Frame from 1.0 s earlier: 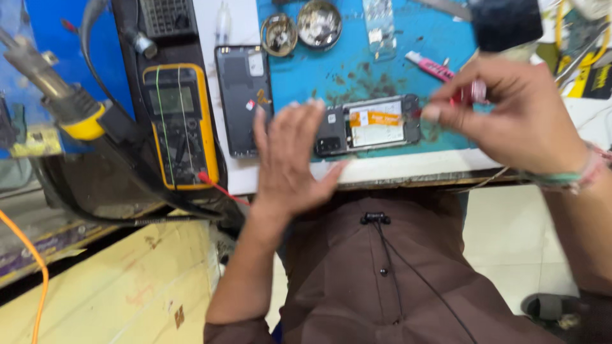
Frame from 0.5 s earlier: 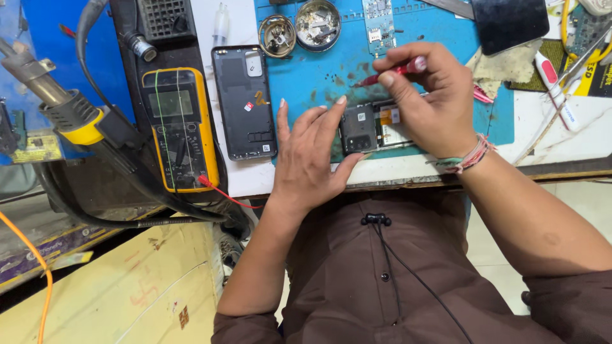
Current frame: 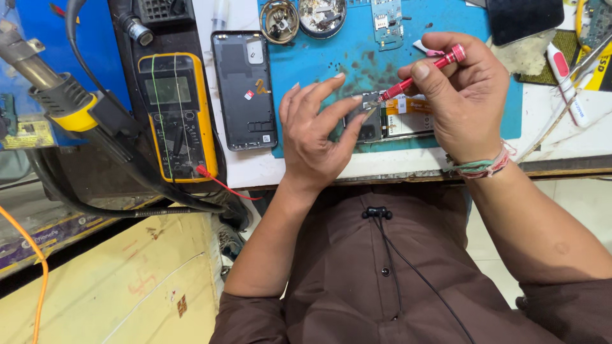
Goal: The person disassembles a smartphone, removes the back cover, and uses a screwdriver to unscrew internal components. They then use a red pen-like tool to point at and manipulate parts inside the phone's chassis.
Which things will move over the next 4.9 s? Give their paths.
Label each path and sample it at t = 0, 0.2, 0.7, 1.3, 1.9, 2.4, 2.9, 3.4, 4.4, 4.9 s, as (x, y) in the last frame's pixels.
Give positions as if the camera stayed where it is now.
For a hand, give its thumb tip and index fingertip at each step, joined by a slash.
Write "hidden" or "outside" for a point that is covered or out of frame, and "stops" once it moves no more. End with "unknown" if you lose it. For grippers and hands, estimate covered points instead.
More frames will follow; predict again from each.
red precision screwdriver: (417, 77) (416, 79) (414, 84) (412, 91) (406, 92) (399, 96) (387, 109) (383, 111) (365, 92) hidden
left hand: (362, 119)/(356, 101) (361, 118)/(356, 107) (358, 116)/(353, 108) (357, 117)/(352, 108) (357, 116)/(352, 107) (356, 116)/(351, 107) (352, 121)/(348, 114) (353, 121)/(348, 114) (365, 134)/(348, 124) (363, 131)/(348, 124)
right hand: (420, 66)/(427, 48) (417, 69)/(425, 52) (412, 80)/(426, 59) (406, 88)/(424, 62) (399, 96)/(425, 58) (391, 100)/(413, 68) (383, 112)/(388, 81) (379, 115)/(384, 86) (365, 93)/(358, 68) (354, 96)/(378, 80)

